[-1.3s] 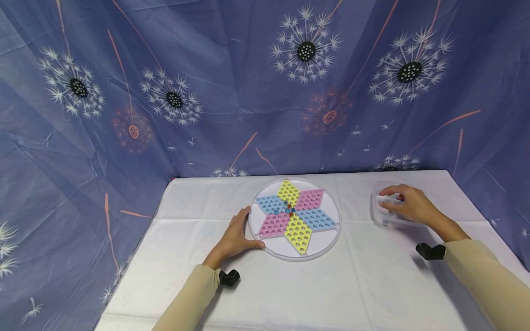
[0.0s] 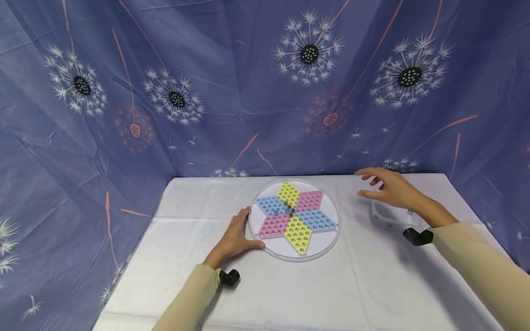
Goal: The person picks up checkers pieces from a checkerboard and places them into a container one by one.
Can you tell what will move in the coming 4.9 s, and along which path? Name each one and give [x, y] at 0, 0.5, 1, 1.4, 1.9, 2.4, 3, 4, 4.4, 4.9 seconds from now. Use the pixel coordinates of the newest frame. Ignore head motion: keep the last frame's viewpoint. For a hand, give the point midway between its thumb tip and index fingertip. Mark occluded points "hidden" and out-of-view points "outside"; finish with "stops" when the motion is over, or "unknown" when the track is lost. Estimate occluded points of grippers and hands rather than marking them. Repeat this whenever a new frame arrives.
dark blue glass marble: [293, 211] [293, 211] [293, 211] [293, 211] [293, 211] [292, 210] [292, 209] [293, 206] [293, 195] [293, 189]
right hand: [363, 185] [343, 185] [315, 191] [301, 198] [297, 209] [298, 212] [298, 213] [299, 208] [298, 197] [297, 191]

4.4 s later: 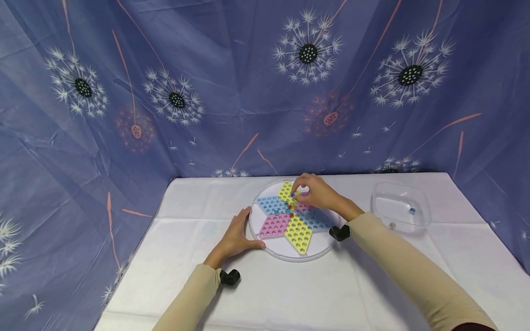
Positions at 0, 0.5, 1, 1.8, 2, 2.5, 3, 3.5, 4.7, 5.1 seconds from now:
dark blue glass marble: [293, 195] [293, 189] [299, 187] [352, 184] [368, 186] [384, 191] [382, 200] [382, 204] hidden hidden
right hand: [298, 197] [297, 191] [305, 190] [357, 186] [373, 188] [391, 194] [389, 202] [388, 207] [386, 202] [381, 196]

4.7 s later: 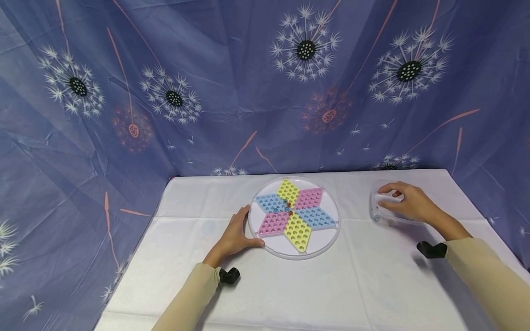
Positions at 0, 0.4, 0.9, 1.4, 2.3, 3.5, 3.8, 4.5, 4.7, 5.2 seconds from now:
red glass marble: [291, 213] [291, 213] [291, 213] [291, 213] [291, 213] [290, 213] [290, 214] [290, 213] [290, 212] [291, 199]
right hand: [385, 199] [380, 193] [365, 186] [343, 182] [301, 195] [295, 216] [295, 216] [295, 216] [295, 214] [298, 200]

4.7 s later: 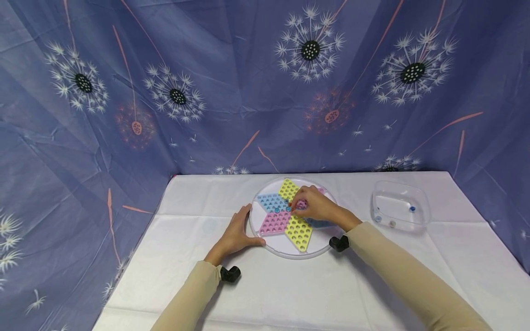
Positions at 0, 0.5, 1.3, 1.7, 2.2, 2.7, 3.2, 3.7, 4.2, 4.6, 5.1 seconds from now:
red glass marble: [291, 211] [293, 198] [302, 192] [319, 189] [354, 185] [378, 186] [383, 190] [380, 197] [379, 198] hidden hidden
right hand: [297, 214] [299, 200] [307, 194] [326, 192] [361, 188] [384, 189] [389, 193] [386, 199] stops

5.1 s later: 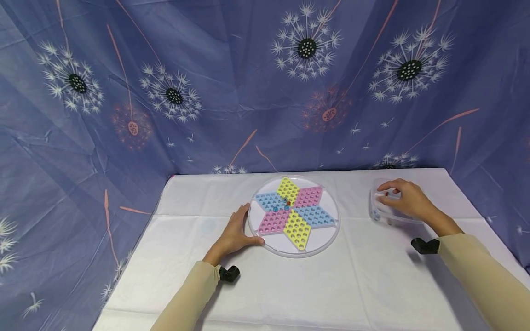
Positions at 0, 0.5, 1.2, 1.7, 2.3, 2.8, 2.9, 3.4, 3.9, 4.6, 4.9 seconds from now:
right hand: [384, 195] [380, 187] [360, 181] [334, 180] [307, 190] [293, 204] [292, 206] stops

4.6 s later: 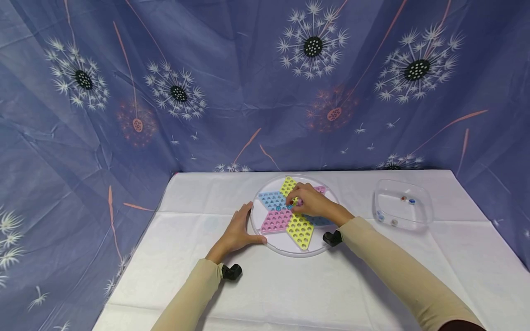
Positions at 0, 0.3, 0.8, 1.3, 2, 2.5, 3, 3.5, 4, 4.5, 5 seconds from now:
light blue glass marble: [290, 207] [290, 206] [291, 197] [290, 191] [301, 189] [326, 184] [357, 182] [379, 184] [386, 188] [383, 196] [383, 197]
right hand: [293, 210] [294, 209] [294, 199] [294, 194] [306, 191] [331, 187] [362, 185] [384, 185] [391, 190] [389, 198] [389, 199]

